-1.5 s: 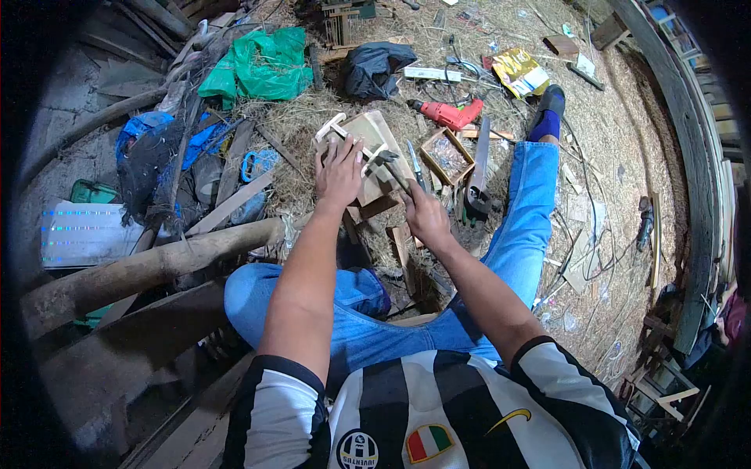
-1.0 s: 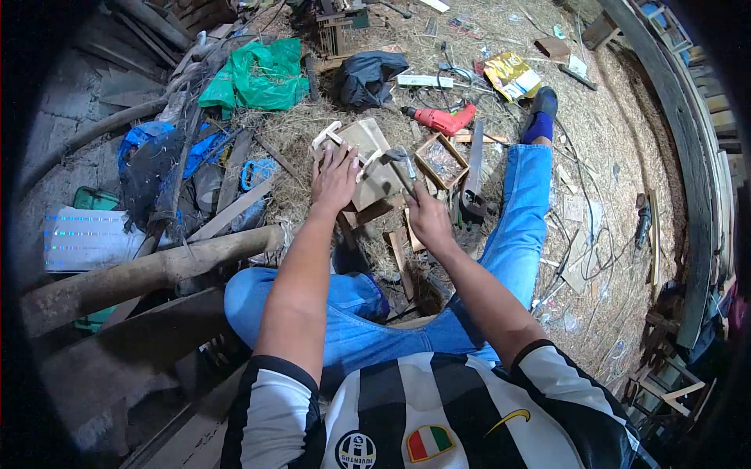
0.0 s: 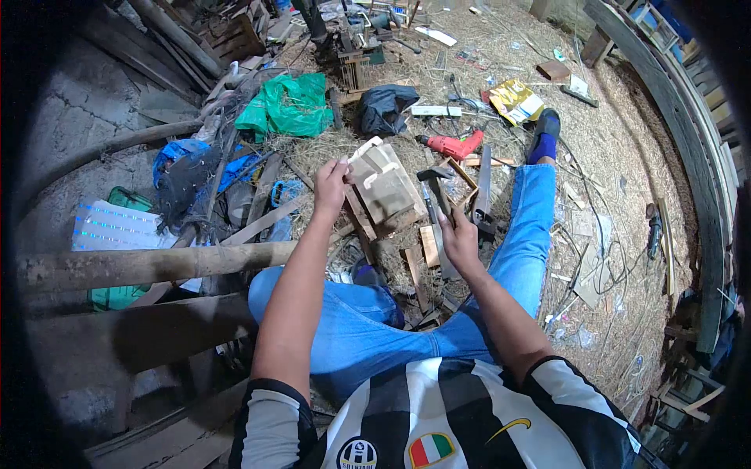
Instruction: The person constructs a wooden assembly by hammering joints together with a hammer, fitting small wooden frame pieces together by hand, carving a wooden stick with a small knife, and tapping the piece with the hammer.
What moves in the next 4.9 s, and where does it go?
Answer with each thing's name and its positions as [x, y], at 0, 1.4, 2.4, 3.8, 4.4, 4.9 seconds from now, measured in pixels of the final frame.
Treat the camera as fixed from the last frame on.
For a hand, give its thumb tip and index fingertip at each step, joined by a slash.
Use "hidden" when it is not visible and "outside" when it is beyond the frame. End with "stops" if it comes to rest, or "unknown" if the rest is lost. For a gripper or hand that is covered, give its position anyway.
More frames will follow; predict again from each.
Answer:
wooden-handled hammer: [444, 199] [407, 156] [398, 182] [396, 175] [396, 164] [388, 180]
small I-shaped wooden frame: [371, 164] [380, 182] stops
left hand: [344, 159]/[350, 171] [366, 170]/[373, 184] stops
right hand: [442, 215]/[448, 210] [388, 162]/[401, 163] [408, 202]/[413, 183] [411, 198]/[411, 186] [402, 189]/[410, 169] [402, 207]/[404, 184]

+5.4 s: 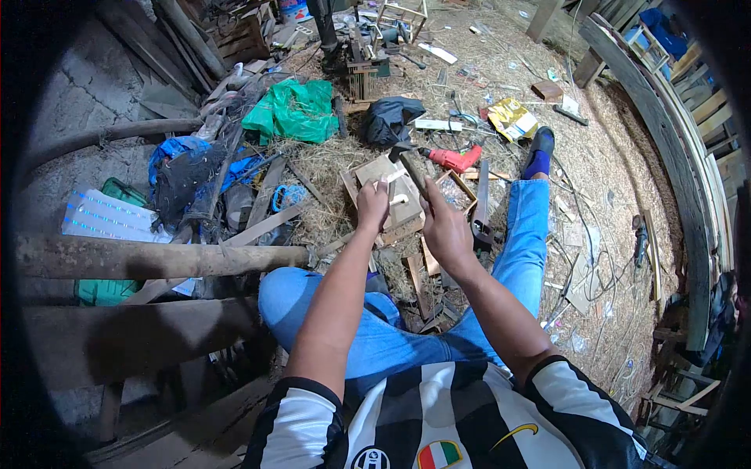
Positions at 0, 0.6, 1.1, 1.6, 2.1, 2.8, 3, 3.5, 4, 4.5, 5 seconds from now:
wooden-handled hammer: [414, 175] [412, 177] [417, 170] [409, 184] [424, 169] [416, 172] [411, 185] [415, 181] [416, 180] [425, 140] [432, 149]
left hand: [381, 177]/[379, 186] [381, 181]/[381, 187] [381, 180]/[382, 185] [382, 179]/[382, 186] [381, 181]/[379, 186] [382, 179]/[381, 188] [382, 181]/[381, 190] [382, 179]/[379, 189] [383, 180]/[381, 191] [383, 177]/[389, 190] [364, 158]/[384, 171]
right hand: [427, 205]/[429, 181] [428, 208]/[428, 186] [430, 206]/[428, 182] [426, 214]/[424, 186] [430, 201]/[435, 176] [434, 208]/[431, 180] [428, 213]/[425, 187] [432, 211]/[431, 187] [432, 206]/[431, 184] [421, 162]/[430, 150] [412, 167]/[419, 180]

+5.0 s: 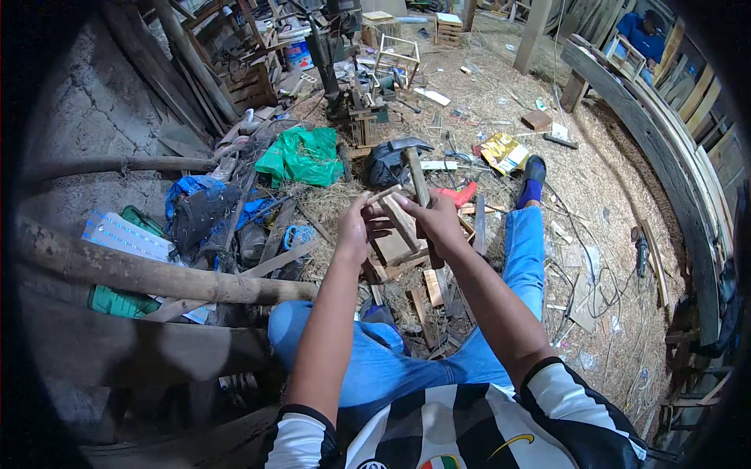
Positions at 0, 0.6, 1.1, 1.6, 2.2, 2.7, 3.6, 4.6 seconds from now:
wooden-handled hammer: [419, 182] [403, 233] [417, 235] [464, 222] [479, 189] [479, 114] [447, 215] [437, 247]
small I-shaped wooden frame: [398, 218] [383, 235] [388, 218] [408, 207] [371, 204] [415, 188] [366, 203] [383, 192]
left hand: [364, 194]/[381, 204] [349, 199]/[369, 210] [356, 192]/[387, 204] [404, 202]/[411, 205] [357, 185]/[379, 184] [404, 169]/[427, 175] [362, 165]/[372, 190] [367, 164]/[390, 189]
right hand: [402, 198]/[410, 210] [393, 246]/[396, 241] [393, 241]/[401, 240] [422, 226]/[424, 228] [444, 196]/[446, 204] [448, 139]/[441, 148] [439, 219]/[443, 219] [440, 259]/[440, 251]

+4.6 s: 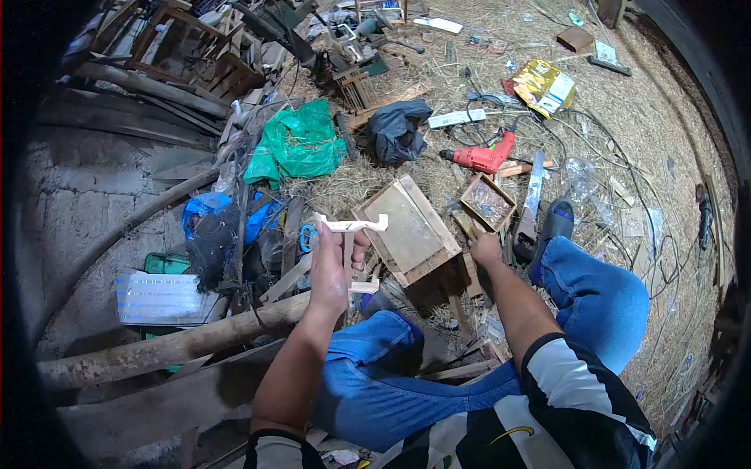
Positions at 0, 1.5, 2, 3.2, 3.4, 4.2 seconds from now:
wooden-handled hammer: [469, 232] [469, 272] stops
small I-shaped wooden frame: [349, 254] [350, 335] [357, 330] [321, 272] [319, 269] [308, 277]
left hand: [315, 221]/[362, 239] [340, 301]/[365, 306] [344, 300]/[369, 298] [320, 272]/[333, 257] [328, 271]/[335, 247] [347, 295]/[363, 279]
right hand: [475, 244]/[474, 233] [337, 286]/[345, 273] [341, 275]/[352, 260] [374, 330]/[377, 295] [364, 330]/[369, 290] [386, 296]/[374, 269]

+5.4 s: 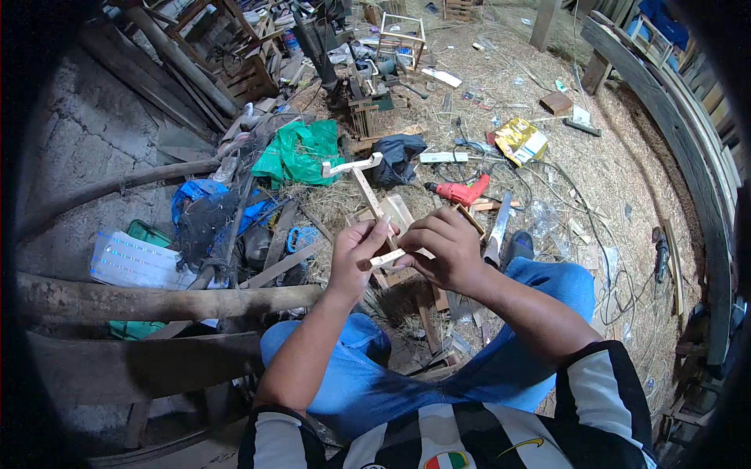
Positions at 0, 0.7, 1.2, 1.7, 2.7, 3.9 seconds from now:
small I-shaped wooden frame: [374, 206] [367, 208] [380, 213] [375, 252] [377, 248] [384, 235]
left hand: [381, 221]/[395, 230] [376, 219]/[394, 223] [373, 218]/[383, 222] [387, 250]/[395, 255] [381, 255]/[383, 252] [388, 251]/[382, 248]
right hand: [401, 265]/[407, 241] [408, 244]/[413, 221] [413, 235]/[416, 227] [396, 294]/[396, 283] [398, 269]/[409, 266] [404, 249]/[414, 243]

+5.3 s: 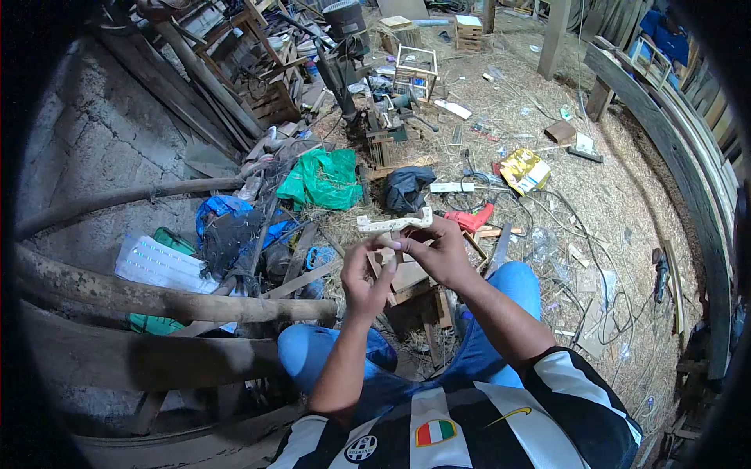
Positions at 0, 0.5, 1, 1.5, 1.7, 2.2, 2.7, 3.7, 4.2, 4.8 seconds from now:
small I-shaped wooden frame: [393, 234] [367, 271] [378, 275] [411, 275] [421, 271] [434, 263] [402, 241] [393, 238] [384, 248] [375, 283]
left hand: [397, 261]/[384, 243] [380, 249]/[368, 234] [364, 249]/[365, 231] [374, 254]/[371, 231] [372, 253]/[373, 230] [367, 244]/[375, 226] [387, 233]/[384, 214] [371, 222]/[369, 218] [361, 226]/[359, 223] [365, 227]/[365, 222]
right hand: [395, 243]/[397, 231] [388, 259]/[388, 242] [392, 264]/[402, 255] [408, 259]/[410, 254] [408, 259]/[414, 256] [407, 263]/[413, 257] [395, 243]/[407, 238] [399, 255]/[405, 251] [397, 263]/[404, 257] [446, 283]/[452, 281]

